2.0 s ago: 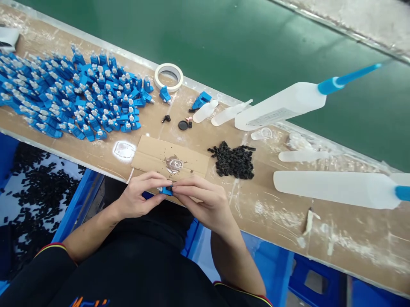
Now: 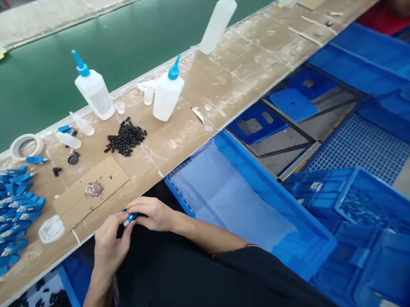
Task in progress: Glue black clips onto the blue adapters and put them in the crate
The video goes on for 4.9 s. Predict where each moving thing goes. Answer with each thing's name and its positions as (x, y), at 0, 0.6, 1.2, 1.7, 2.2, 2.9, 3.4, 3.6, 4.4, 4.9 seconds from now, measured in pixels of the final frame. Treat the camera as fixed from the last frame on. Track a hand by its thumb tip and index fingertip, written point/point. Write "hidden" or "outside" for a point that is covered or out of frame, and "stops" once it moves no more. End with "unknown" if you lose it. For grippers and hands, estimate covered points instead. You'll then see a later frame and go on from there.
blue adapter with white tip: (130, 218) (202, 158) (195, 158) hidden hidden hidden hidden hidden hidden hidden
blue adapter with white tip: hidden hidden hidden hidden hidden (42, 265) (84, 249) (80, 255) (72, 247) (69, 240)
small black clip: hidden hidden hidden hidden hidden (125, 164) (94, 237) (93, 228) (89, 200) (91, 200)
left hand: (132, 220)/(130, 218) (147, 212)/(147, 205) (144, 219)/(147, 214) (32, 249)/(24, 248) (36, 226)/(34, 226) (55, 244)/(57, 244) (77, 239)/(108, 228) (71, 248)/(104, 233) (72, 235)/(77, 234) (72, 243)/(67, 236)
right hand: (131, 220)/(125, 215) (199, 156)/(202, 156) (195, 153)/(197, 154) (159, 168)/(158, 167) (138, 163)/(139, 164) (127, 166)/(128, 167) (97, 229)/(86, 244) (100, 230)/(84, 250) (97, 201)/(89, 207) (96, 198)/(94, 203)

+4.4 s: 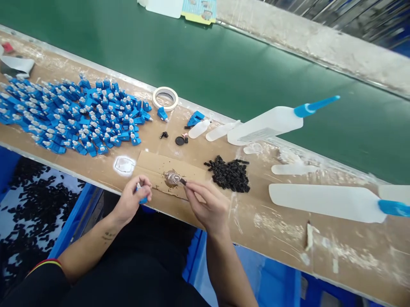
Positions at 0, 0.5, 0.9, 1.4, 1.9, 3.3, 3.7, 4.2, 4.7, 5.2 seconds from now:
blue adapter with white tip: (142, 194) (141, 186) (144, 186) (171, 188) (153, 187) (163, 199) (168, 205) (187, 220) (181, 224) (178, 225)
small black clip: (183, 182) (176, 178) (178, 178) (194, 186) (184, 181) (168, 199) hidden hidden hidden hidden
left hand: (153, 190)/(149, 189) (144, 193)/(141, 181) (148, 194)/(144, 181) (174, 195)/(171, 185) (156, 192)/(151, 185) (167, 206)/(168, 194) (174, 209)/(170, 198) (191, 241)/(190, 205) (184, 227)/(185, 220) (182, 228)/(180, 220)
right hand: (186, 189)/(180, 188) (181, 182)/(176, 183) (183, 183)/(179, 184) (196, 189)/(195, 189) (190, 183)/(188, 185) (175, 204)/(167, 204) (168, 215)/(172, 199) (178, 218)/(185, 212) (183, 220)/(183, 217) (183, 226)/(181, 216)

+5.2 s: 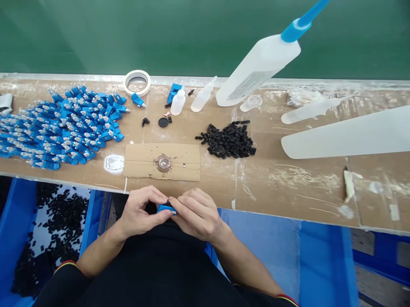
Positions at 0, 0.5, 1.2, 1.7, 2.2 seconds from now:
blue adapter with white tip: (166, 210) (181, 208) (284, 216) (279, 209) hidden
left hand: (172, 212)/(167, 205) (175, 213)/(178, 213) (185, 207)/(196, 208) (181, 205)/(190, 208) (112, 152)/(113, 148)
right hand: (171, 209)/(167, 201) (195, 218)/(183, 201) (281, 214)/(281, 216) (279, 202)/(280, 203) (316, 208)/(324, 213)

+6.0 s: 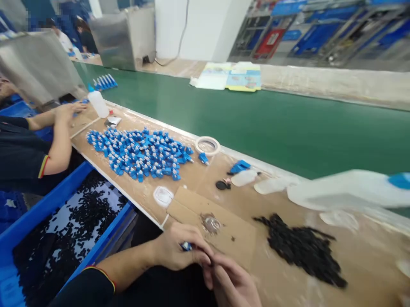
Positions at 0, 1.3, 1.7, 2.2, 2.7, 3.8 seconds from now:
blue adapter with white tip: (186, 246) (183, 218) (186, 217) (193, 215) (187, 213) (184, 213)
small black clip: hidden (220, 219) (219, 219) (239, 224) (220, 218) (217, 220)
left hand: (212, 261)/(213, 258) (188, 225)/(185, 207) (182, 212)/(187, 212) (191, 221)/(193, 213) (184, 216)/(187, 210) (182, 216)/(186, 211)
right hand: (214, 260)/(207, 255) (225, 226)/(218, 223) (225, 227)/(218, 223) (239, 226)/(240, 225) (225, 220)/(221, 222) (222, 222)/(220, 224)

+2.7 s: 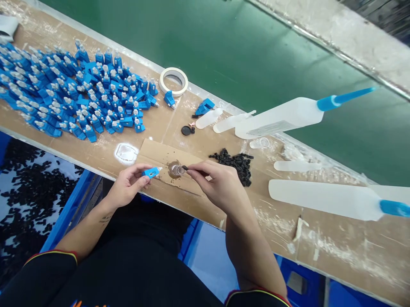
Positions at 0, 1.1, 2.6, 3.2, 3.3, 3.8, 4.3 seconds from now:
blue adapter with white tip: (152, 172) (150, 173) (175, 187) (184, 208) (175, 210) (217, 248) (247, 231)
small black clip: (184, 168) (181, 171) (179, 191) hidden hidden hidden hidden
left hand: (150, 177)/(153, 169) (148, 177)/(151, 170) (182, 195)/(184, 184) (176, 215)/(186, 216) (169, 210)/(181, 216) (207, 254)/(231, 265) (174, 215)/(181, 207)
right hand: (190, 169)/(186, 171) (186, 171)/(184, 173) (187, 197)/(176, 198) (188, 217)/(194, 198) (189, 221)/(182, 206) (228, 255)/(215, 247) (252, 228)/(248, 229)

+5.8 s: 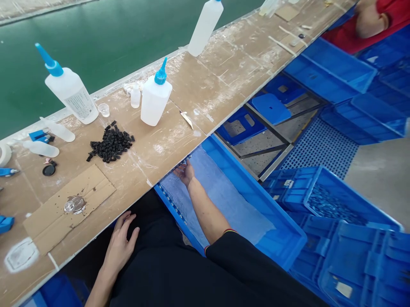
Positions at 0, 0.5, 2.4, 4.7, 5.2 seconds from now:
left hand: (135, 226)/(136, 215) (135, 226)/(136, 215) (136, 226)/(137, 216) outside outside

